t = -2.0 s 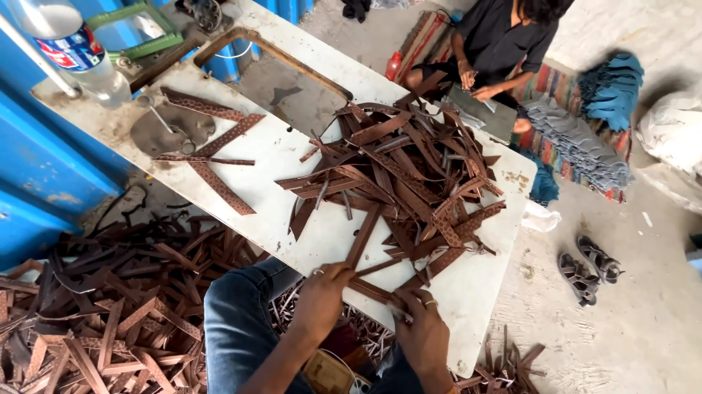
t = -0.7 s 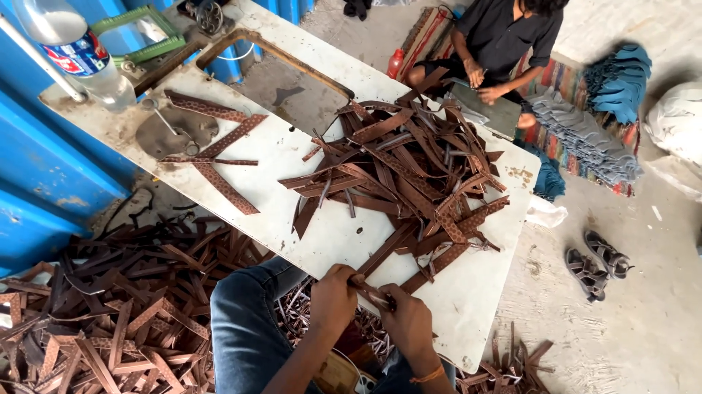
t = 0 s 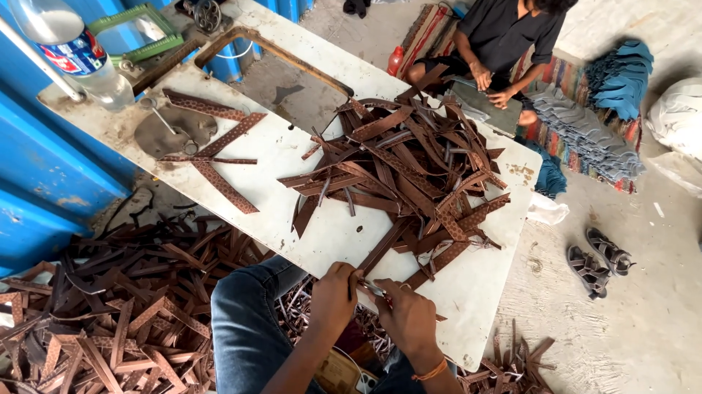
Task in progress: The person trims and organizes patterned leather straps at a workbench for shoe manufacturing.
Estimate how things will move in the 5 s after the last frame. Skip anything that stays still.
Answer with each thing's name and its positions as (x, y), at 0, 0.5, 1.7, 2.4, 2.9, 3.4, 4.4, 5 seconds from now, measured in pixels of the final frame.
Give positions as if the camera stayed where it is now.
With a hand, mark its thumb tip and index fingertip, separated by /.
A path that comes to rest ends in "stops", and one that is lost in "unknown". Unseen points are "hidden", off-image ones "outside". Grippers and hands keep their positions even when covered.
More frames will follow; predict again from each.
left hand: (357, 272)/(354, 277) (360, 276)/(355, 279) (353, 277)/(352, 280) (353, 275)/(352, 277) (350, 275)/(351, 277) (353, 286)/(352, 283) (350, 278)/(352, 278) (349, 288)/(350, 283)

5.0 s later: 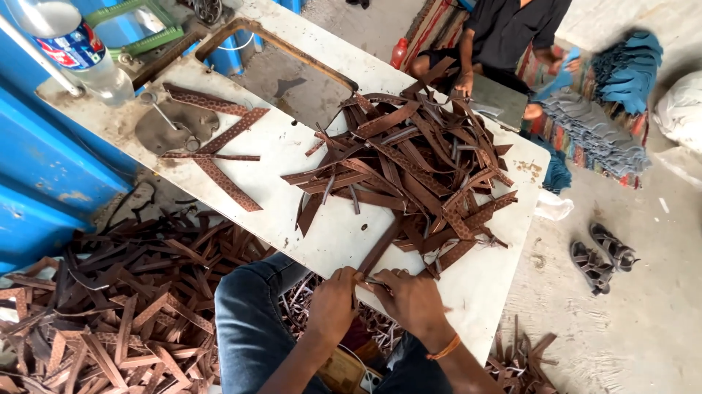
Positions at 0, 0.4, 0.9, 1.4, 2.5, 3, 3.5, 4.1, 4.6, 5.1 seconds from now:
small metal thread snips: (377, 282) (377, 284) (377, 284) (371, 282) (368, 280) (366, 283) (367, 282) (378, 285) (412, 312) (411, 252)
brown V-shaped leather strap: (361, 275) (362, 275) (362, 275) (360, 275) (359, 273) (357, 274) (356, 274) (355, 274) (396, 291) (153, 298)
left hand: (353, 285)/(354, 280) (356, 280)/(352, 282) (349, 279)/(350, 275) (341, 273)/(346, 277) (342, 274)/(342, 274) (332, 271)/(340, 270) (329, 269)/(338, 270) (323, 268)/(336, 275) (257, 275)/(271, 281) (317, 289)/(319, 289)
right hand: (376, 289)/(380, 282) (376, 290)/(380, 282) (374, 289)/(377, 281) (368, 286)/(376, 279) (364, 285)/(375, 276) (362, 287)/(373, 279) (360, 287)/(373, 278) (356, 294)/(374, 277) (398, 314)/(397, 295) (405, 256)/(419, 233)

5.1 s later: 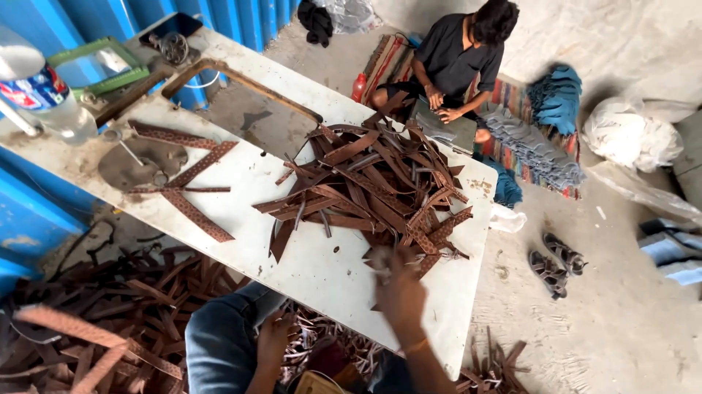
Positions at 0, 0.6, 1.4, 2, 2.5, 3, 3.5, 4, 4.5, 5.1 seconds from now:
small metal thread snips: (381, 268) (398, 306) (434, 295) (411, 314) (390, 331) (381, 294) (351, 314) (380, 309) (370, 311) (359, 304)
brown V-shaped leather strap: (417, 269) (402, 284) (407, 328) (365, 324) (336, 300) (339, 297) (343, 298) (349, 297) stops
left hand: (288, 316)/(291, 316) (368, 325)/(375, 314) (375, 325)/(372, 324) (366, 335)/(368, 318) (329, 304)/(327, 284) (338, 315)/(340, 301) (344, 325)/(341, 297) (347, 302)/(344, 301) (344, 314)/(339, 300) (343, 312)/(338, 302)
right hand: (375, 273)/(386, 250) (389, 299)/(390, 289) (425, 285)/(442, 275) (394, 340)/(386, 326) (385, 328)/(390, 313) (380, 306)/(380, 291) (343, 318)/(344, 319) (368, 311)/(378, 302) (367, 313)/(367, 297) (366, 312)/(359, 295)

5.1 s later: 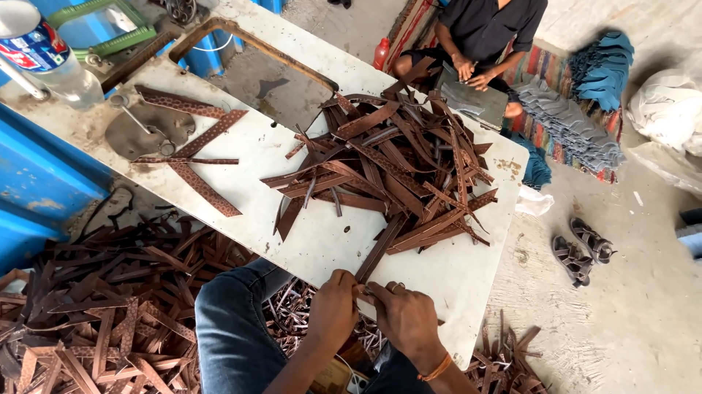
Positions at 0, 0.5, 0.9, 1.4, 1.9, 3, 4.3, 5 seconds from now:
left hand: (355, 299)/(350, 288) (351, 287)/(348, 287) (352, 292)/(350, 288) (352, 298)/(352, 292) (347, 291)/(347, 286) (346, 283)/(349, 284) (344, 302)/(341, 295) (335, 288)/(340, 285)
right hand: (377, 302)/(371, 284) (375, 302)/(373, 287) (374, 302)/(372, 285) (371, 297)/(369, 287) (377, 304)/(373, 289) (366, 303)/(368, 289) (369, 300)/(367, 285) (361, 304)/(362, 288)

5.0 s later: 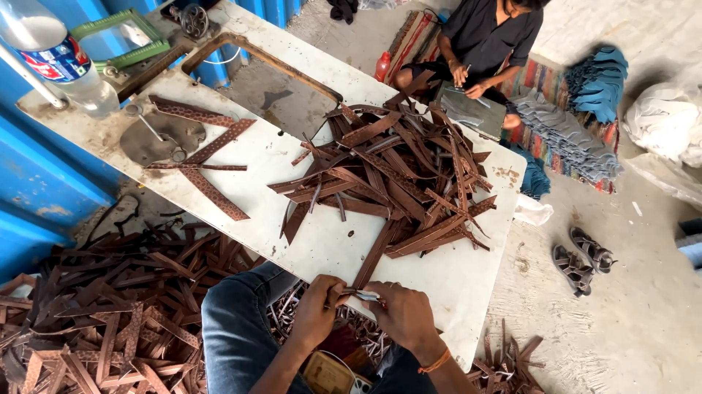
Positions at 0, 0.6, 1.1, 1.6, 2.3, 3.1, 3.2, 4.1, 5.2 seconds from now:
small metal thread snips: (367, 294) (365, 293) (367, 290) (289, 334) (484, 253) (399, 342) (398, 319) (393, 296) (368, 298)
brown V-shaped leather strap: (358, 287) (359, 284) (364, 280) (267, 315) hidden hidden hidden hidden hidden
brown V-shaped leather strap: hidden hidden hidden hidden (461, 244) (352, 293) stops
left hand: (338, 288)/(343, 285) (335, 287)/(342, 286) (292, 282)/(306, 280) (304, 314)/(306, 313) (321, 317)/(323, 316) (354, 285)/(350, 271) (354, 293)/(355, 282) (351, 304)/(352, 287) (351, 301)/(351, 293)
right hand: (364, 304)/(366, 288) (360, 302)/(362, 287) (363, 298)/(369, 282) (294, 331)/(293, 298) (466, 250)/(475, 246) (389, 335)/(392, 324) (393, 318)/(396, 304) (375, 300)/(375, 301) (373, 306)/(372, 294)

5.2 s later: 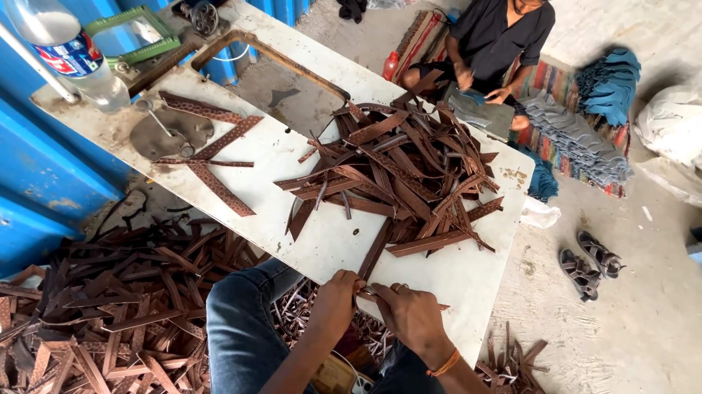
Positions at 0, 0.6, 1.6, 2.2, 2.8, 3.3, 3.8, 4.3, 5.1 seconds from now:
left hand: (356, 294)/(355, 286) (353, 284)/(353, 285) (351, 283)/(355, 284) (351, 284)/(350, 284) (345, 288)/(349, 283) (345, 285)/(344, 288) (340, 289)/(343, 284) (339, 289)/(344, 283) (330, 282)/(337, 286)

